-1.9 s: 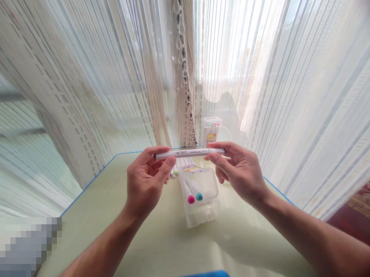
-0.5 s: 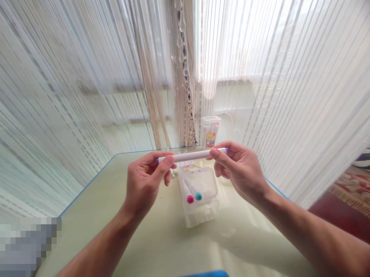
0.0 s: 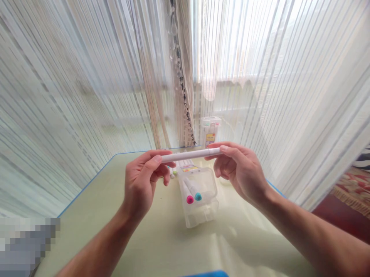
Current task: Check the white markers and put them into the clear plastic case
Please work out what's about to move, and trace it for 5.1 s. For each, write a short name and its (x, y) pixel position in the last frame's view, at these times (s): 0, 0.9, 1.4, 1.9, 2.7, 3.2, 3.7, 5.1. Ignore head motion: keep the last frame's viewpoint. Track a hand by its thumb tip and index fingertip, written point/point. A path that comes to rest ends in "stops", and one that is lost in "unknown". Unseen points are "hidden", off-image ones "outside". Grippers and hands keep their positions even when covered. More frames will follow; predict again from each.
left hand: (162, 157)/(171, 155) (176, 162)/(173, 155) (170, 156)/(175, 156) (176, 159)/(176, 157) (163, 152)/(173, 153) (176, 159)/(175, 156) (169, 155)/(173, 152) (160, 152)/(167, 151)
right hand: (220, 146)/(210, 148) (210, 154)/(211, 151) (216, 146)/(210, 149) (212, 152)/(211, 151) (218, 144)/(210, 147) (213, 150)/(211, 149) (216, 145)/(211, 148) (219, 144)/(210, 146)

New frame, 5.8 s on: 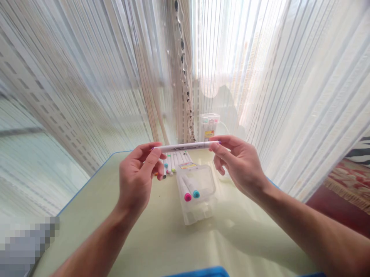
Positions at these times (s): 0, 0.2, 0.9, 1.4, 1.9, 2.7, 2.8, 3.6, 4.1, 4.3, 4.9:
white marker with purple ends: (187, 146) (186, 146) (187, 149) (198, 159) (197, 159) (193, 162) (193, 162) (193, 149) (192, 154) (197, 151) (194, 158)
left hand: (161, 150)/(161, 146) (164, 150)/(161, 146) (170, 160)/(167, 151) (192, 185)/(193, 160) (189, 181)/(189, 162) (174, 158)/(174, 155) (175, 158)/(174, 154) (172, 161)/(170, 156) (178, 166)/(175, 158) (173, 158)/(172, 156) (175, 159)/(173, 153)
right hand: (211, 145)/(210, 142) (210, 147)/(209, 142) (211, 142)/(209, 144) (207, 151)/(204, 149) (209, 150)/(207, 148) (207, 174)/(212, 165) (206, 174)/(213, 165) (219, 142)/(217, 142) (213, 145)/(212, 145) (218, 147)/(219, 147) (209, 163)/(211, 158)

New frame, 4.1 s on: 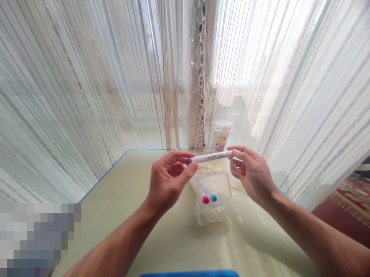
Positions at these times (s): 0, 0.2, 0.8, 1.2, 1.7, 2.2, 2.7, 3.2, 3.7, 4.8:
white marker with purple ends: (210, 157) (216, 155) (212, 161) (215, 154) (211, 156) (213, 158) (216, 159) (212, 161) (211, 162) (209, 165)
left hand: (199, 166)/(195, 159) (192, 159)/(190, 157) (192, 161)/(189, 155) (190, 157)/(189, 155) (184, 153)/(185, 153) (184, 155)/(186, 151) (186, 154)/(186, 153) (184, 153)/(183, 151) stops
right hand: (230, 150)/(228, 151) (237, 152)/(237, 152) (229, 166)/(231, 162) (235, 153)/(234, 152) (228, 165)/(229, 157) (230, 166)/(230, 161) (231, 166)/(236, 160) (228, 174)/(231, 170) (226, 175)/(228, 172) (224, 178)/(224, 176)

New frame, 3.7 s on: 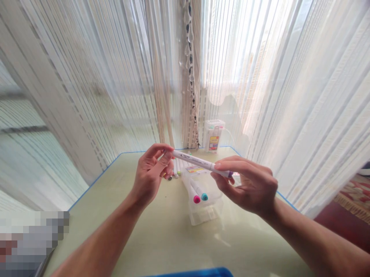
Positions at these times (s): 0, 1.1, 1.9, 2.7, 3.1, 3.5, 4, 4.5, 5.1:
white marker with purple ends: (200, 162) (199, 165) (196, 167) (175, 156) (176, 154) (172, 150) (159, 152) (181, 152) (193, 155)
left hand: (174, 154)/(173, 152) (174, 154)/(173, 153) (177, 160)/(180, 160) (164, 156)/(168, 158) (162, 152)/(169, 154) (159, 150)/(160, 155) (148, 149)/(159, 151) (167, 152)/(168, 153) (173, 154)/(174, 156)

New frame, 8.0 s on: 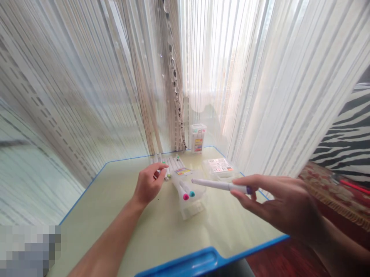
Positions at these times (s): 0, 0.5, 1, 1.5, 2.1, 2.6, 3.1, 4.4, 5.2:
white marker with purple ends: (221, 185) (197, 188) (191, 187) stops
white marker with orange ends: hidden hidden hidden (152, 169) (148, 157) (187, 163) (185, 167) (209, 166) (187, 167)
left hand: (166, 170)/(169, 169) (164, 170)/(167, 169) (161, 169)/(164, 169) (149, 172)/(148, 170) (142, 165)/(143, 162) (178, 169)/(179, 163) (166, 169)/(174, 167) (185, 179)/(186, 167) (171, 168)/(176, 168)
right hand: (235, 192)/(236, 189) (202, 201)/(203, 193) (197, 201)/(193, 191) (200, 157)/(200, 159) (204, 155)/(201, 157) (204, 162)/(201, 151) (206, 163)/(198, 163) (200, 177)/(200, 174) (203, 164)/(199, 163)

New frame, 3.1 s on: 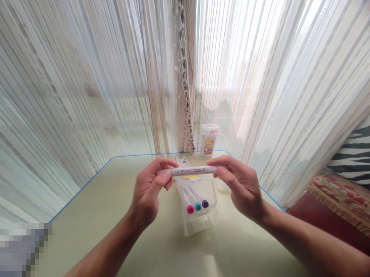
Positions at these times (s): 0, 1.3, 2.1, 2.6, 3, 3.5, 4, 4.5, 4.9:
white marker with orange ends: (191, 171) (223, 173) (194, 171) (198, 170) (196, 170) (194, 168) (194, 168) (196, 167) (194, 163)
left hand: (168, 171)/(177, 170) (189, 187)/(192, 171) (173, 170)/(180, 171) (174, 171)/(182, 171) (175, 171)/(181, 169) (179, 169)/(180, 167) (179, 170)/(180, 166) (181, 169)/(180, 166) (177, 170)/(179, 161)
right hand: (218, 168)/(207, 168) (210, 187)/(209, 182) (215, 170)/(209, 167) (216, 166)/(212, 169) (217, 166)/(211, 167) (216, 164)/(210, 165) (214, 166)/(209, 164) (213, 167)/(210, 164) (220, 159)/(212, 156)

